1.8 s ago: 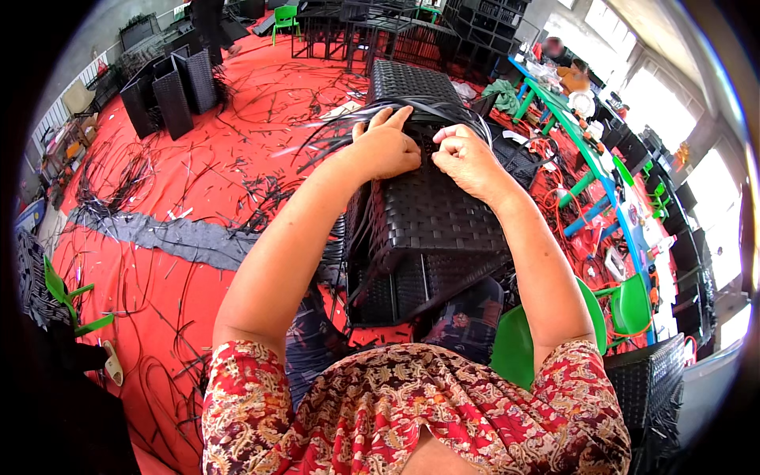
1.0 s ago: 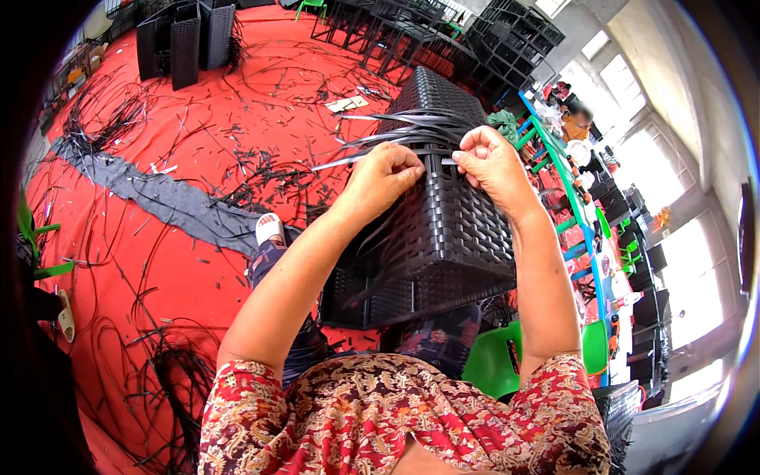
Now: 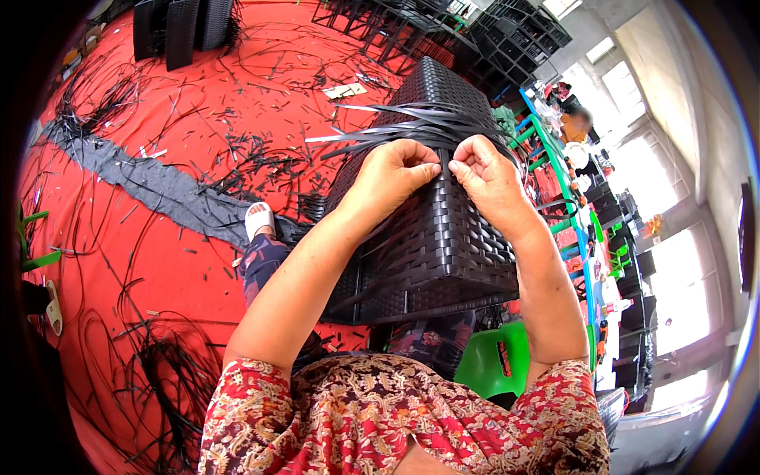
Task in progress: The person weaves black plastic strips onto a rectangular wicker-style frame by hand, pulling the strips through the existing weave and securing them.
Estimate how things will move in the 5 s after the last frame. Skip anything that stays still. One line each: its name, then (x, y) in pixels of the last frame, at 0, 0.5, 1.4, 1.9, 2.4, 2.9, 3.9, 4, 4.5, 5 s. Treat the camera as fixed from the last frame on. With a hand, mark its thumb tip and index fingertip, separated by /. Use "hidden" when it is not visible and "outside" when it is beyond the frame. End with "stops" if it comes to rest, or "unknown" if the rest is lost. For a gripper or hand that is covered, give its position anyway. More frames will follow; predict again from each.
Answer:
black woven wicker frame: (437, 208) (423, 211) (407, 214) (444, 208) (477, 210) (469, 200) (479, 198) (476, 200) (463, 198) (478, 207)
black plastic strip: (444, 167) (417, 169) (425, 181) (370, 221) hidden hidden hidden hidden hidden hidden
black plastic strip: hidden hidden hidden hidden hidden (509, 183) (593, 211) (585, 214) (570, 238) (506, 209)
left hand: (437, 168)/(434, 166) (414, 167)/(408, 172) (419, 183)/(422, 187) (356, 234)/(361, 226) (385, 209)/(393, 194) (432, 184)/(435, 160) (486, 180)/(488, 174) (492, 179)/(495, 177) (473, 173)/(478, 178) (468, 195)/(465, 188)
right hand: (452, 166)/(458, 161) (426, 168)/(438, 169) (436, 159)/(446, 161) (550, 177)/(548, 176) (473, 227)/(481, 201) (517, 211)/(519, 201) (627, 202)/(616, 203) (629, 219)/(621, 225) (598, 230)/(588, 244) (535, 218)/(540, 233)

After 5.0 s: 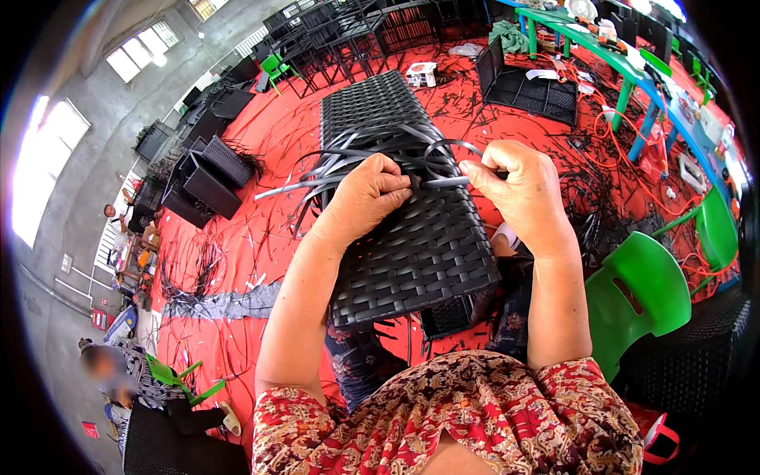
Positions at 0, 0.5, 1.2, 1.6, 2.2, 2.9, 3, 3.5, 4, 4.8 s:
black woven wicker frame: (404, 211) (403, 209) (407, 213) (408, 215) (398, 216) (377, 227) (371, 231) (372, 235) (367, 237) (381, 227)
black plastic strip: (446, 182) (442, 180) (403, 175) (401, 179) (379, 181) (343, 183) (341, 188) (366, 193) (366, 199) (363, 216)
left hand: (408, 197)/(408, 190) (407, 182)/(405, 180) (393, 193)/(390, 187) (394, 184)/(392, 179) (367, 188)/(365, 182) (336, 184)/(338, 183) (337, 191)/(338, 190) (362, 199)/(370, 193) (362, 203)/(372, 201) (355, 221)/(358, 222)
right hand: (470, 170)/(495, 177) (461, 164)/(474, 162) (410, 172)/(411, 159) (405, 180)/(412, 171) (380, 174)/(382, 162) (353, 185)/(359, 185) (344, 191)/(349, 191) (357, 188)/(353, 170) (363, 193)/(358, 183) (342, 161)/(351, 157)

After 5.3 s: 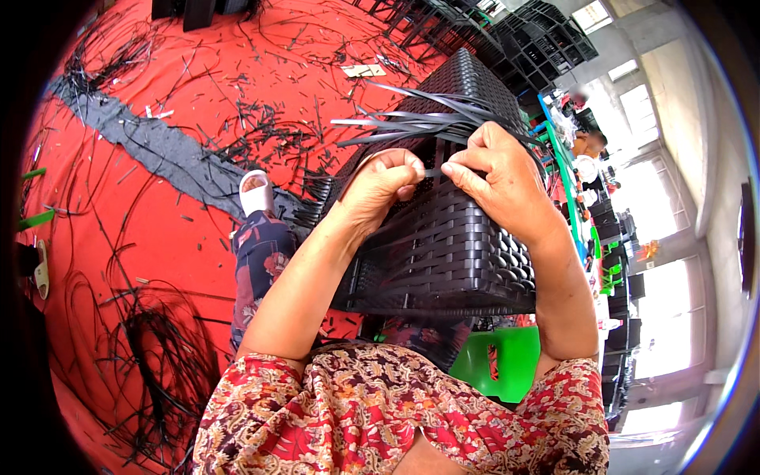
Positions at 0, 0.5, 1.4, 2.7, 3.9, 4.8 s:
black woven wicker frame: (449, 202) (444, 205) (449, 206) (505, 214) (498, 209) (472, 203)
black plastic strip: (432, 172) (454, 176) (447, 184) hidden hidden hidden
black plastic strip: hidden hidden hidden hidden (591, 242) (539, 226)
left hand: (420, 170)/(420, 173) (445, 178)/(448, 178) (443, 184)/(456, 172) (487, 198)/(494, 186) (516, 196)/(515, 194) (500, 200)/(495, 187)
right hand: (452, 173)/(462, 167) (466, 160)/(481, 166) (456, 167)/(470, 172) (521, 229)/(521, 224) (643, 269)/(642, 267) (561, 246)/(564, 263)

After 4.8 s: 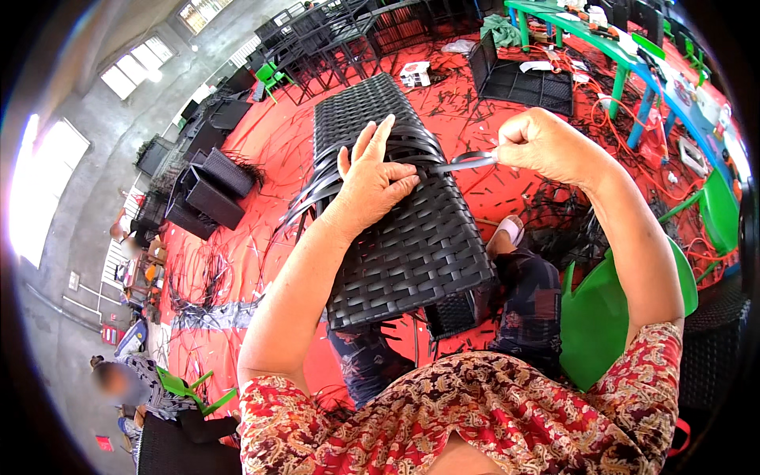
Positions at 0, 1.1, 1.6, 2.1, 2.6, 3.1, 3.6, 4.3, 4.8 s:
black woven wicker frame: (398, 211) (398, 209) (389, 212) (394, 209) (392, 217) (392, 212) (385, 216) (362, 228) (357, 230)
black plastic strip: (465, 163) (458, 161) (396, 157) (411, 165) (400, 165) (378, 175) (371, 180) (356, 191) (357, 198)
left hand: (416, 184)/(411, 174) (419, 173)/(415, 169) (390, 161)/(394, 158) (396, 186)/(398, 176) (392, 173)/(393, 166) (364, 190)/(365, 184) (367, 185)/(370, 182) (344, 205)/(342, 196) (345, 208)/(344, 200)
right hand: (499, 156)/(526, 166) (471, 146)/(485, 146) (397, 160)/(411, 168) (415, 159)/(428, 159) (407, 164)/(410, 158) (380, 172)/(393, 168) (371, 178)/(381, 172) (354, 185)/(372, 188) (355, 193)/(372, 192)

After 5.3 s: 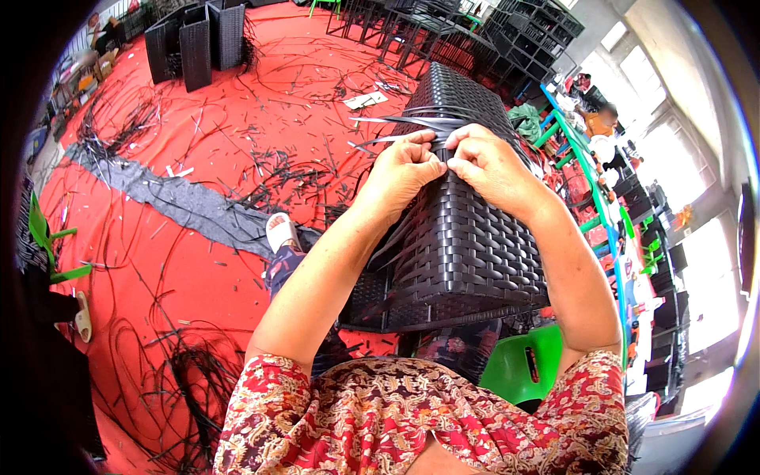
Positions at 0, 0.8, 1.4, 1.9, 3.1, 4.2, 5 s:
black woven wicker frame: (449, 204) (441, 211) (438, 216) (438, 216) (469, 204) (508, 214) (507, 217)
black plastic strip: (448, 166) (441, 186) (459, 184) (461, 184) (416, 195) hidden hidden
left hand: (445, 164)/(442, 170) (433, 190)/(435, 184) (458, 190)/(469, 175) (454, 190)/(466, 176) (400, 207)/(399, 206) (459, 201)/(464, 178) (452, 198)/(458, 181)
right hand: (455, 163)/(462, 164) (419, 138)/(429, 149) (468, 174)/(492, 180) (475, 167)/(492, 182) (535, 130)/(538, 146) (510, 225)/(508, 204) (629, 155)/(615, 151)

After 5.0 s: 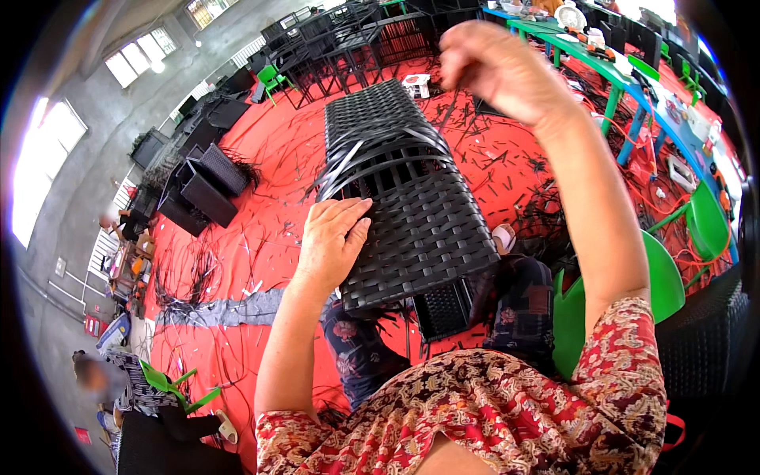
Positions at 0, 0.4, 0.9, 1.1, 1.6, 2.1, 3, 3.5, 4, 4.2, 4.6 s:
black woven wicker frame: (404, 208) (410, 203) (402, 205) (402, 205) (403, 200) (389, 206) (392, 208) (378, 210) (385, 206) (376, 210) (342, 230)
black plastic strip: (451, 104) (528, 125) (490, 147) (446, 166) (427, 163) (386, 147) (394, 171) (358, 164) (372, 175) (370, 172) (328, 182)
left hand: (367, 220)/(368, 202) (382, 189)/(384, 179) (399, 182)/(401, 176) (402, 184)/(405, 171) (414, 177)/(413, 168) (381, 144)/(384, 145) (387, 180)/(387, 174) (356, 166)/(359, 169) (364, 186)/(370, 179) (356, 178)/(359, 171) (325, 186)/(329, 183)
right hand: (461, 35)/(449, 49) (609, 61)/(589, 58) (513, 131)/(516, 141) (471, 157)/(481, 162) (439, 161)/(452, 164) (390, 147)/(395, 151) (398, 168)/(399, 158) (356, 161)/(361, 164) (375, 176)/(376, 166) (369, 170)/(374, 162) (329, 180)/(333, 179)

